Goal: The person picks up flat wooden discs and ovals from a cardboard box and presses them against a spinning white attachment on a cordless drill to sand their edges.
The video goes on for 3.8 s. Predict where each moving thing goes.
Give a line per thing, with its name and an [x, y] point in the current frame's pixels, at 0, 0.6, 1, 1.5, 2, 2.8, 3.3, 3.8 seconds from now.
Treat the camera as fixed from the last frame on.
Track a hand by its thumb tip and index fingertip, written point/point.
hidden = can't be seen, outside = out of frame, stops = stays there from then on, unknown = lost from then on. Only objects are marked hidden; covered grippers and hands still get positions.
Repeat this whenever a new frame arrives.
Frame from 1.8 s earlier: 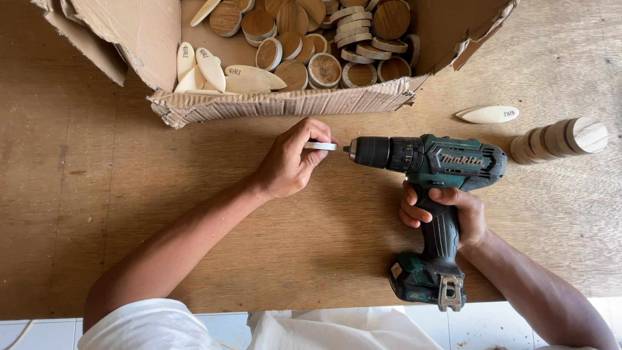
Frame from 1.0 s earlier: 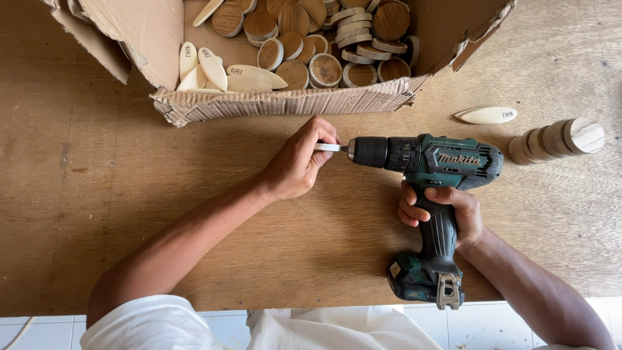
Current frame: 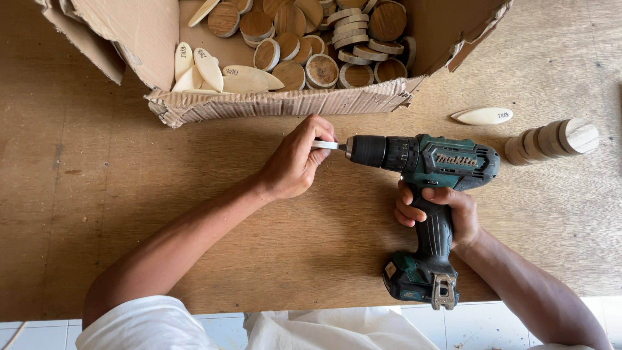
green and black Makita cordless drill: [430, 184] [429, 179] [431, 196] [445, 200] [445, 199] [429, 180] [421, 177] [417, 173]
round wooden disc with white edge: [324, 145] [321, 132] [514, 146] hidden hidden [588, 134] stops
left hand: [330, 146]/[330, 145] [329, 135]/[330, 130] [522, 147]/[540, 125] [614, 142]/[615, 142] [562, 158]/[599, 141] [479, 35]/[494, 40] [202, 15]/[207, 7] [206, 14]/outside
right hand: [432, 191]/[405, 195] [435, 189]/[399, 186] [423, 199]/[398, 173] [436, 196]/[410, 193] [434, 195]/[417, 204] [430, 194]/[402, 182] [423, 190]/[396, 176] [422, 186]/[396, 180]

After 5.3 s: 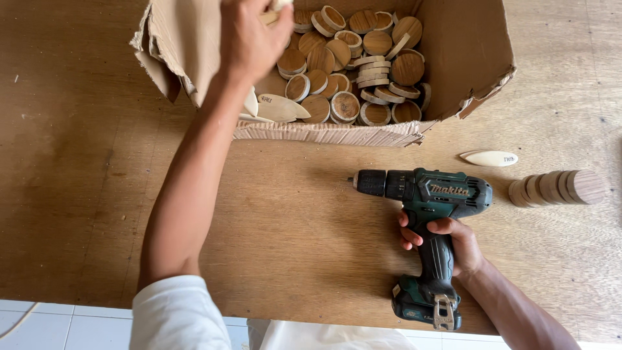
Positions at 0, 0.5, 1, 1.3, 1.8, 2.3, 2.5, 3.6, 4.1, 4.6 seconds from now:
pale surfboard-shaped wooden oval: hidden [347, 137] [332, 156] [331, 174] [320, 174] [322, 178] stops
right hand: [432, 226]/[408, 210] [441, 226]/[405, 215] [440, 225]/[404, 215] [441, 226]/[406, 217] [447, 228]/[414, 220] [447, 229]/[413, 220] [446, 228]/[412, 219] [442, 228]/[412, 222] stops

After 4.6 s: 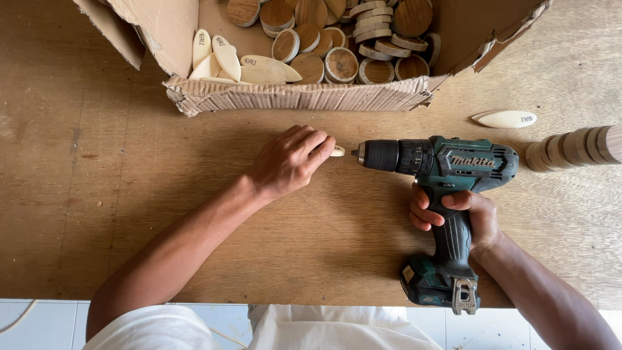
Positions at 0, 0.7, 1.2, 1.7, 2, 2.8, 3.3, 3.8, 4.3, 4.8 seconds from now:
left hand: [322, 145]/[333, 144] [321, 146]/[334, 146] [324, 146]/[335, 146] [327, 151]/[336, 148] [325, 154]/[334, 149] [320, 151]/[336, 146] [318, 151]/[335, 147] [324, 159]/[332, 156] [331, 168]/[331, 155] [334, 163]/[340, 144]

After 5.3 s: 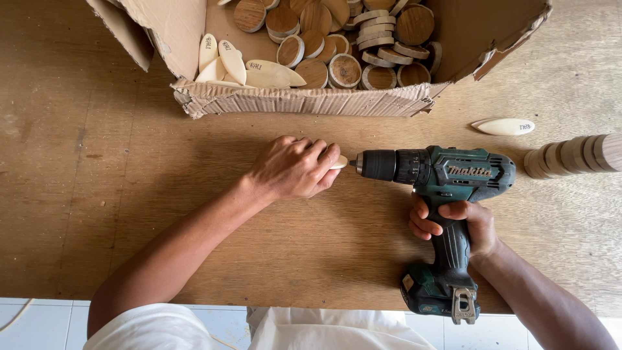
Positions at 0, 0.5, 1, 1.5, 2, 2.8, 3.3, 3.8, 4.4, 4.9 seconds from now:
left hand: [336, 170]/[333, 151] [335, 172]/[333, 157] [335, 173]/[332, 160] [333, 174]/[330, 159] [337, 175]/[334, 160] [336, 175]/[332, 161] [333, 175]/[330, 161] [334, 176]/[330, 162] [333, 176]/[328, 165] [337, 171]/[339, 157]

